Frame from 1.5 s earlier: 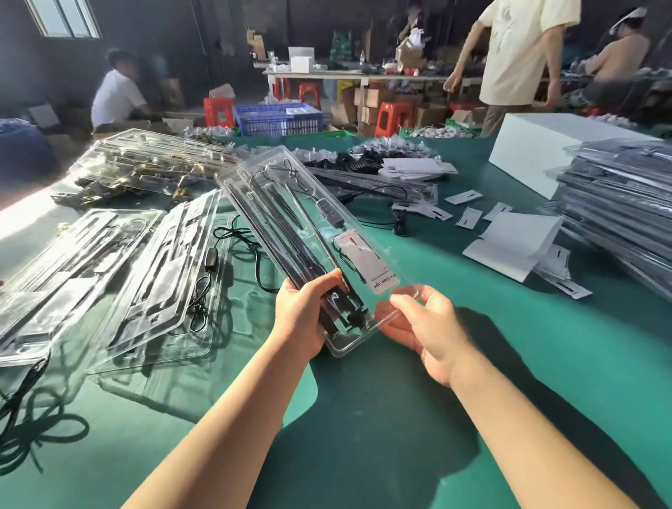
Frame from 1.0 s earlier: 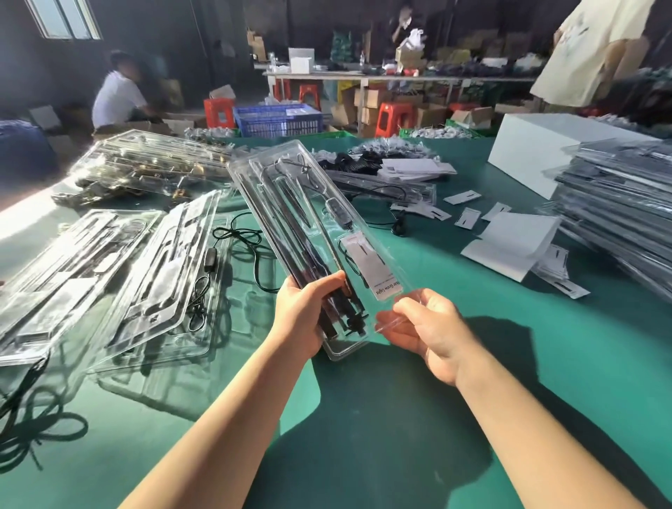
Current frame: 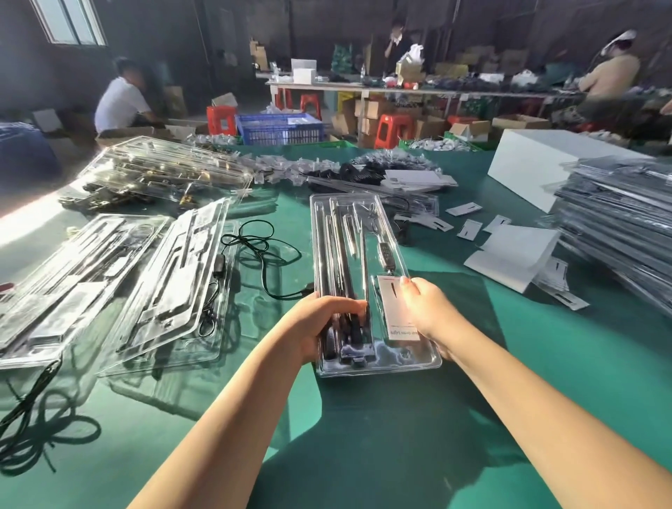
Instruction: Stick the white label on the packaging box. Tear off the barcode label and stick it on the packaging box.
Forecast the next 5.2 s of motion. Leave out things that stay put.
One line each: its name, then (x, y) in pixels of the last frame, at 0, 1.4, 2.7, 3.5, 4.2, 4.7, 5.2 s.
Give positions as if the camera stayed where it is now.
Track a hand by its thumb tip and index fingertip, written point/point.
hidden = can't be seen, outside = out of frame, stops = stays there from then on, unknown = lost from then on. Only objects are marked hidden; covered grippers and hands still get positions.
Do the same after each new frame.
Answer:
clear plastic blister pack with dark rods and white card: (365, 281) (359, 337) (376, 339) stops
white barcode label backing sheet: (514, 255) (514, 255) (452, 186) (371, 363) (389, 395) (402, 344) (539, 306)
small barcode sticker: hidden hidden hidden (352, 295) (374, 302) (327, 282) (331, 288)
left hand: (376, 309)/(364, 309) (428, 355)/(417, 305) (362, 261)/(368, 253) (353, 304)/(348, 260) (372, 311)/(373, 302) (312, 276)/(321, 284) (319, 276)/(320, 280)
right hand: (403, 273)/(398, 296) (432, 353)/(430, 337) (427, 252)/(426, 254) (369, 311)/(371, 301) (366, 326)/(362, 320) (398, 312)/(401, 294) (475, 240)/(489, 246)

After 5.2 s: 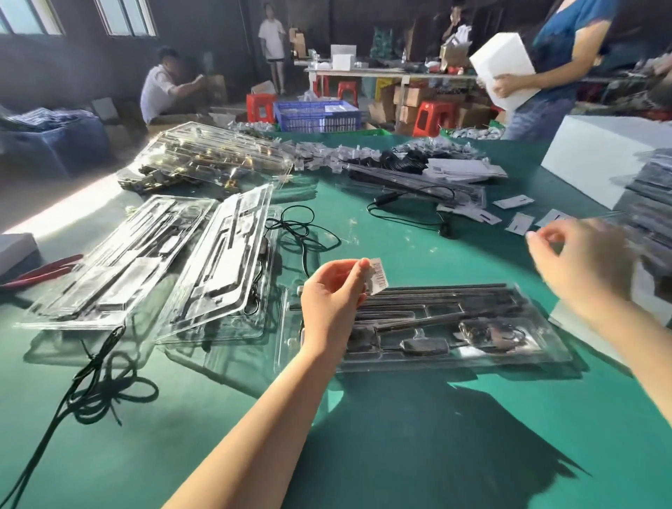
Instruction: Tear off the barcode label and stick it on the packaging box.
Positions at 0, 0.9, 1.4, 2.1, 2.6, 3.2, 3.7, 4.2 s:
clear plastic blister pack with dark rods and white card: (420, 327) (414, 330) (425, 315) (425, 315) (425, 315) (425, 315) (420, 315) (427, 309)
small barcode sticker: (376, 276) (435, 271) (360, 308) (360, 305) (356, 321) (353, 325) (355, 325) hidden
left hand: (365, 263)/(366, 267) (358, 355)/(360, 307) (346, 307)/(342, 309) (344, 304)/(343, 310) (341, 318)/(335, 327) (339, 324)/(330, 330) (345, 338)/(342, 303) (357, 335)/(379, 301)
right hand: (532, 234)/(548, 241) (446, 272)/(445, 280) (367, 301)/(375, 316) (373, 299)/(380, 308) (369, 312)/(379, 326) (361, 315)/(378, 332) (439, 312)/(456, 292) (521, 296)/(534, 298)

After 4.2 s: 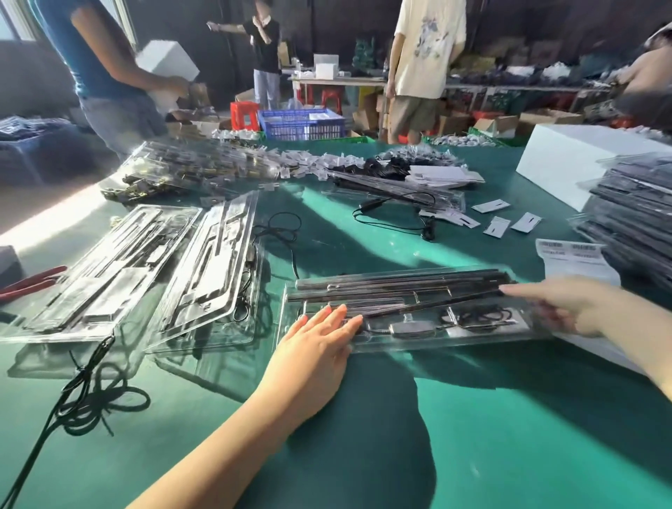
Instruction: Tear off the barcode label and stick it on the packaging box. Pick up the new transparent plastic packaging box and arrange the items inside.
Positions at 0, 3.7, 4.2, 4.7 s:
clear plastic blister pack with silver rods: (113, 270) hidden hidden (351, 214)
black USB cable: (82, 381) (82, 381) (268, 341) (405, 312)

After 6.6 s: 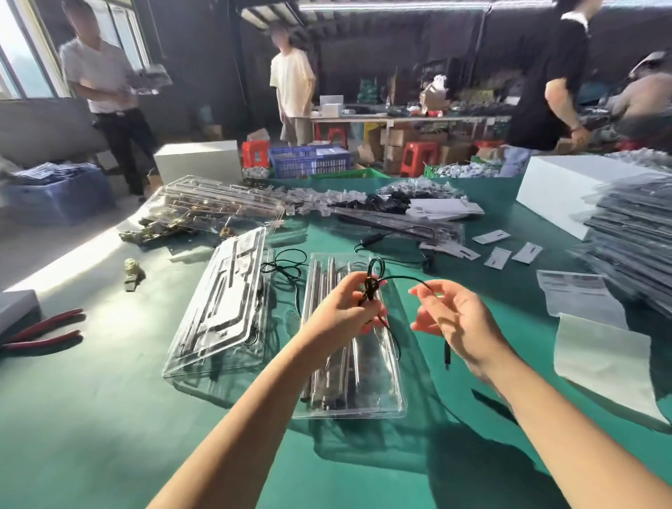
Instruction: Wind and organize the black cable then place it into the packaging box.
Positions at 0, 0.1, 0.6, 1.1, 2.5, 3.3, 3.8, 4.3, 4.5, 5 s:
black USB cable: (374, 285) (378, 286) (382, 302) (374, 295) (417, 304) (399, 325) (409, 311) (395, 317) (407, 313) (402, 311)
left hand: (381, 304)/(387, 289) (382, 305)/(388, 294) (386, 299)/(390, 315) (383, 286)/(392, 295) (404, 288)/(407, 284) unknown
right hand: (414, 289)/(407, 295) (419, 274)/(413, 276) (426, 280)/(419, 264) (387, 321)/(377, 307) (405, 300)/(401, 311) (406, 347)/(392, 299) (417, 309)/(418, 313) (393, 321)/(398, 321) (405, 318)/(402, 326) (401, 317)/(390, 316)

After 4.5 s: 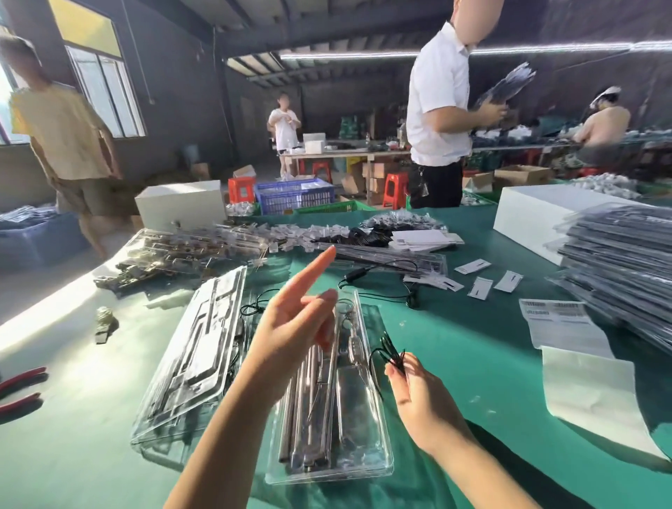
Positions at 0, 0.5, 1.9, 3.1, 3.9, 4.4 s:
clear plastic blister pack with silver rods: (331, 378) (331, 378) (331, 378) (359, 355) stops
black USB cable: (392, 355) (385, 354) (372, 367) (424, 354) (415, 369) (390, 372)
left hand: (339, 295)/(333, 254) (389, 369)/(389, 347) (392, 366)/(395, 362) (405, 431)/(396, 426) (391, 424)/(399, 388) (393, 425)/(400, 396)
right hand: (389, 361)/(387, 369) (384, 362)/(375, 359) (381, 393)/(380, 376) (422, 351)/(419, 375) (409, 358)/(410, 392) (399, 378)/(396, 391)

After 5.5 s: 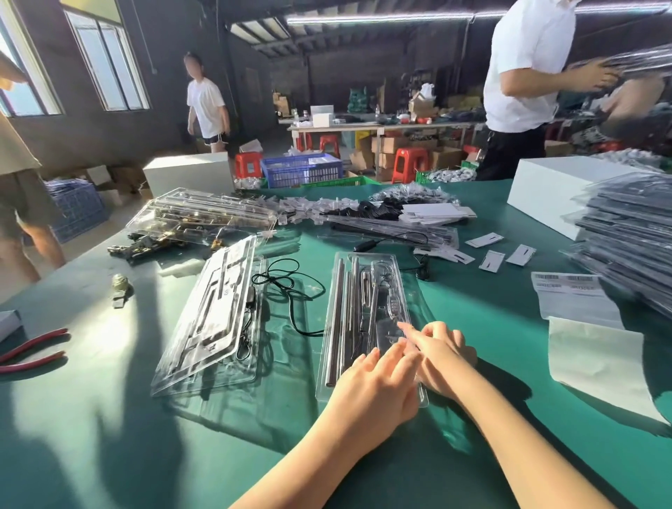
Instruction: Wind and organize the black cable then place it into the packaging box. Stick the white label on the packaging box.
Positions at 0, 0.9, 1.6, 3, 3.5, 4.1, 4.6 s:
clear plastic blister pack with silver rods: (370, 322) (355, 323) (354, 317) stops
black USB cable: (397, 342) (382, 337) (382, 337) (382, 337) hidden hidden hidden
small white label card: (491, 260) (491, 260) (484, 261) (428, 351) (400, 346) (380, 331) (380, 334)
left hand: (406, 388)/(413, 365) (400, 383)/(391, 377) (419, 405)/(404, 376) (396, 368)/(383, 360) (396, 368)/(385, 356) (406, 380)/(392, 365) (413, 385)/(392, 364)
right hand: (400, 325)/(413, 340) (392, 372)/(390, 332) (484, 270)/(501, 279) (425, 350)/(421, 348) (397, 344)/(395, 338) (394, 329)/(389, 332) (394, 332)/(398, 337)

